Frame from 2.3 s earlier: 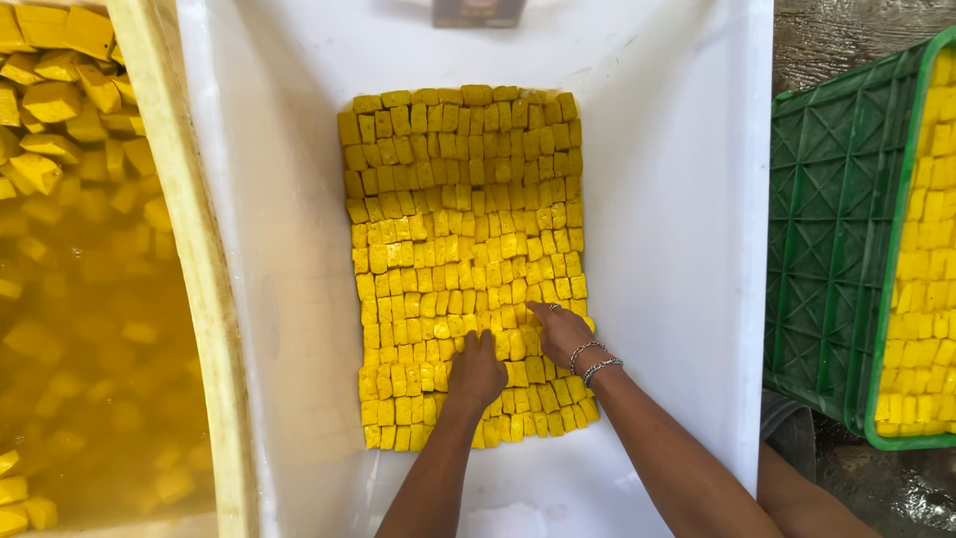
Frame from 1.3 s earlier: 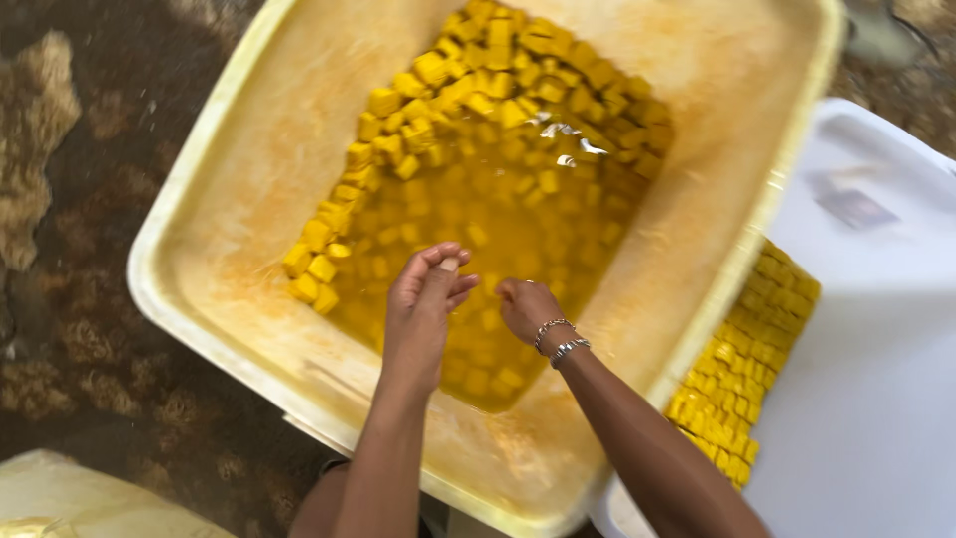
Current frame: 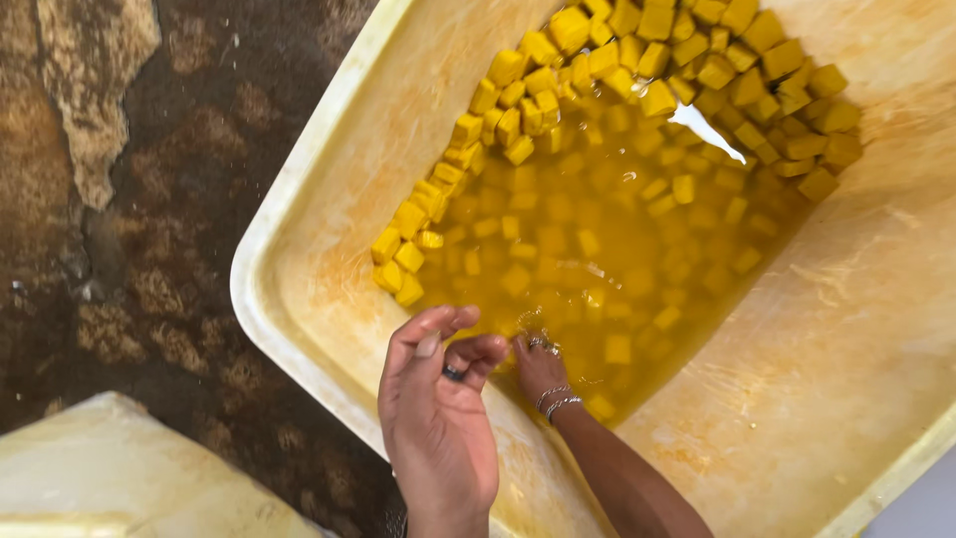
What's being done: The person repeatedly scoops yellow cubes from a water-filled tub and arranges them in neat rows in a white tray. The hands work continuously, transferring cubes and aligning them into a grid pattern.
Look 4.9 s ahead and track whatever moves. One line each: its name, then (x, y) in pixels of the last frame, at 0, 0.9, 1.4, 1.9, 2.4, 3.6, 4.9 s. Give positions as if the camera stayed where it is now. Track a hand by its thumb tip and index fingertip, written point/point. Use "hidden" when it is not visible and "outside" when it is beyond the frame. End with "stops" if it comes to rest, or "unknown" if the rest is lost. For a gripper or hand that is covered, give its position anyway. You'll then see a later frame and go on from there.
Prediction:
handful of yellow cubes: hidden (504, 332) (496, 345) (513, 343) (510, 330) outside hidden
left hand: (428, 344)/(443, 317) (416, 330)/(432, 306) (400, 330)/(419, 308) (400, 332)/(416, 309) (406, 339)/(424, 318) (502, 309)/(509, 292) (547, 320)/(552, 303)
right hand: (522, 362)/(516, 338) (501, 345)/(515, 325) (488, 357)/(512, 334) (504, 359)/(532, 329) (507, 345)/(508, 311) (937, 483)/outside (898, 445)/(904, 427)

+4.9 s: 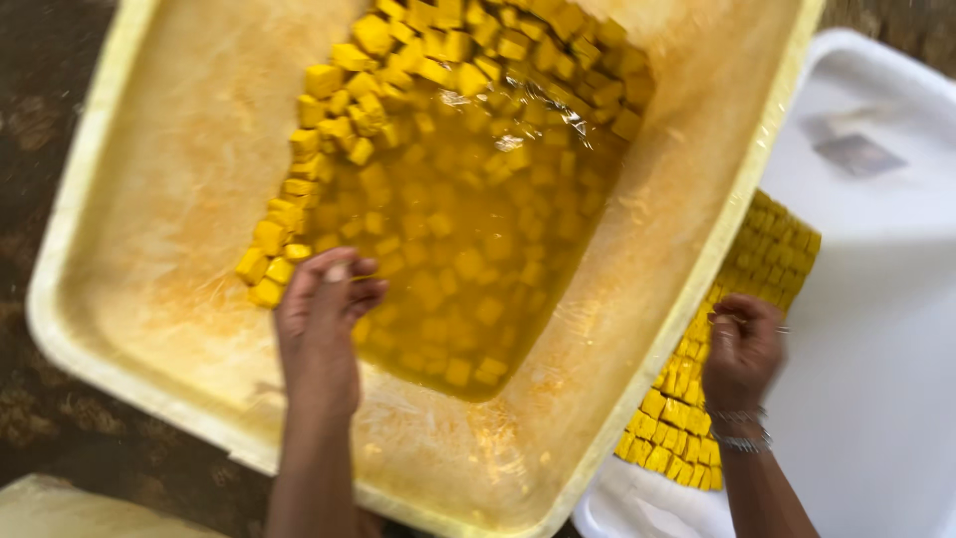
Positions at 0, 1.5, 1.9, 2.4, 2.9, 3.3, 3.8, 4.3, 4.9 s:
handful of yellow cubes: hidden (499, 352) (484, 356) (465, 360) (453, 361) (367, 307) (373, 314) (369, 281) (433, 315)
left hand: (338, 269)/(347, 256) (241, 286)/(266, 270) (243, 288)/(265, 270) (241, 284)/(260, 269) (224, 279)/(245, 266) (232, 302)/(257, 288) (242, 314)/(263, 299) (226, 298)/(243, 288) (352, 317)/(382, 281)
right hand: (718, 322)/(718, 305) (495, 365)/(502, 339) (466, 385)/(470, 345) (455, 374)/(468, 343) (443, 377)/(454, 340) (359, 331)/(360, 292) (379, 342)/(371, 306) (362, 292)/(379, 265) (416, 349)/(484, 293)

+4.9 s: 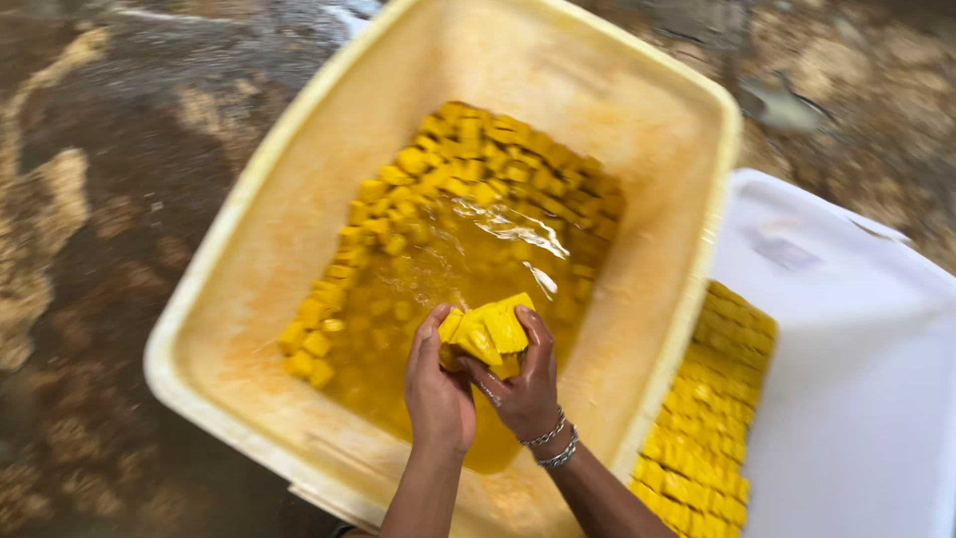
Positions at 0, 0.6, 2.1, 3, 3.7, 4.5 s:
handful of yellow cubes: (485, 332) (682, 394) hidden hidden hidden hidden
left hand: (426, 331)/(444, 307) (617, 375)/(603, 340) (458, 320)/(463, 310) (366, 320)/(383, 305) (340, 338)/(361, 325) (347, 349)/(360, 337)
right hand: (469, 363)/(526, 312) (655, 422)/(717, 386) (649, 355)/(647, 353) (562, 355)/(563, 337) (512, 328)/(501, 315) (457, 325)/(459, 304)

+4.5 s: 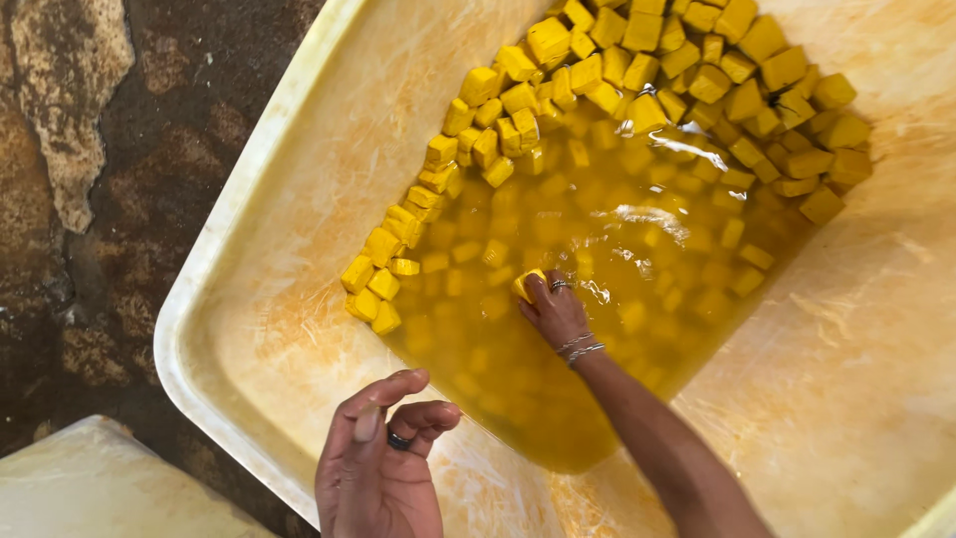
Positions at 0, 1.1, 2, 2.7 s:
handful of yellow cubes: (529, 285) (497, 295) (507, 323) outside
left hand: (367, 421)/(390, 395) (361, 432)/(393, 405) (412, 395)/(425, 376) outside
right hand: (523, 307)/(530, 282) (513, 321)/(496, 294) (489, 346)/(520, 298) outside

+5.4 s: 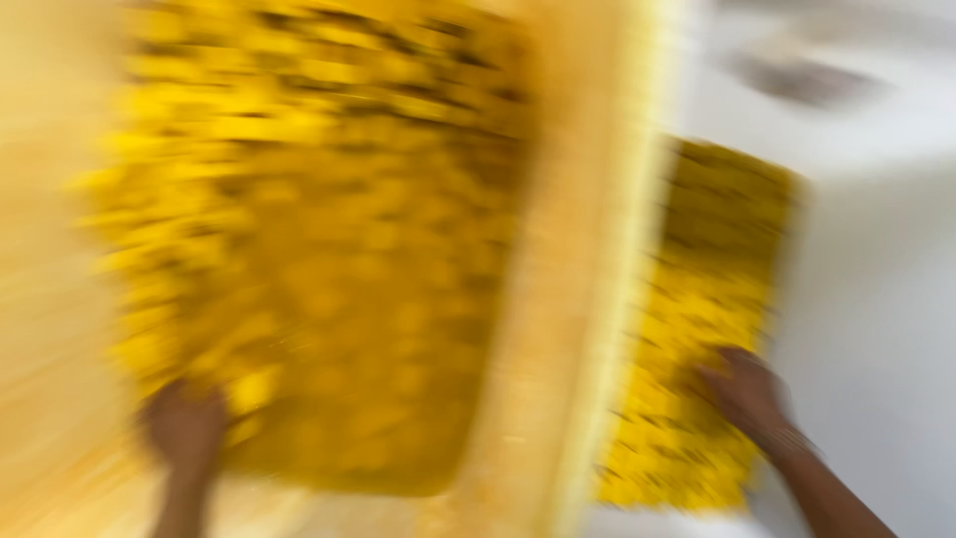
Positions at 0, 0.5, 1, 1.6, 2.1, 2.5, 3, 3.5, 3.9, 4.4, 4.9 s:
pile of loose yellow cubes: (284, 75) (258, 86) (300, 99) (278, 111) (292, 107) (309, 132) (280, 130) (306, 129) (289, 119) (260, 143) (240, 178)
left hand: (257, 358)/(228, 362) (220, 365)/(215, 367) (200, 307)/(193, 315) (152, 280)/(149, 289) (182, 178)/(126, 147) (233, 262)/(221, 234) (196, 228)/(178, 230) (199, 223)/(180, 244) (216, 175)/(190, 163) (281, 252)/(257, 232) (267, 310)/(260, 305)
right hand: (700, 372)/(715, 350) (398, 324)/(390, 262) (215, 217)/(221, 182) (222, 231)/(236, 213) (246, 257)/(246, 228) (267, 114)/(278, 57) (293, 155)/(302, 143) (304, 66)/(346, 49) (297, 88)/(341, 66) (327, 174)/(355, 152) (354, 255)/(371, 234)

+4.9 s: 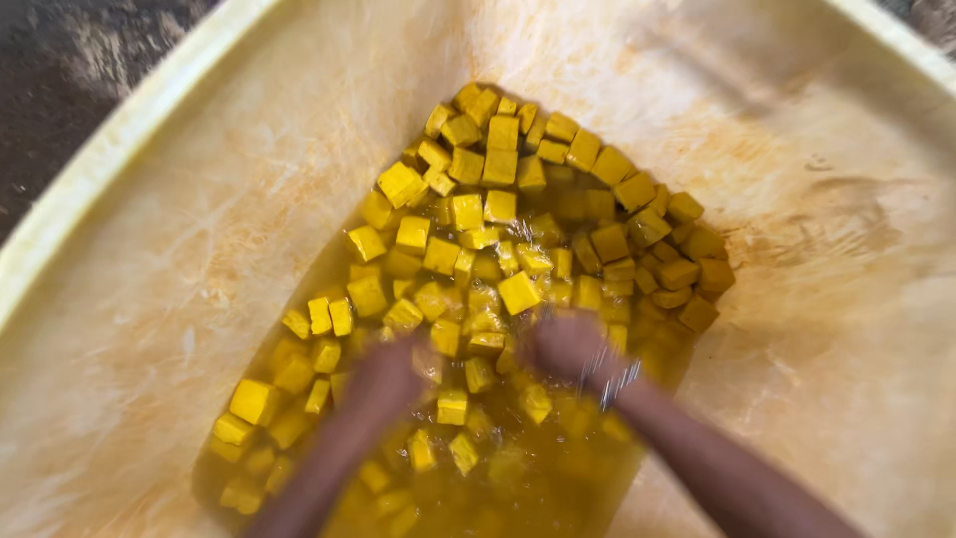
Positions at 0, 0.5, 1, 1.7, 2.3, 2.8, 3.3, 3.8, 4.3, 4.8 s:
pile of loose yellow cubes: (493, 247) (487, 251) (484, 254) (499, 277) stops
handful of yellow cubes: hidden hidden hidden hidden hidden (533, 391) (557, 394) (476, 366) (453, 389) (369, 415)
left hand: (432, 366)/(414, 355) (396, 260)/(373, 276) (451, 344)/(429, 314) outside outside/(379, 536) outside outside outside outside outside
right hand: (526, 345)/(542, 330) (520, 222)/(544, 222) (498, 299)/(507, 281) (476, 486)/(480, 455) (549, 363)/(569, 342) (525, 398)/(551, 388) (530, 396)/(563, 383) (469, 385)/(487, 352) (448, 410)/(457, 376) (381, 441)/(364, 413)

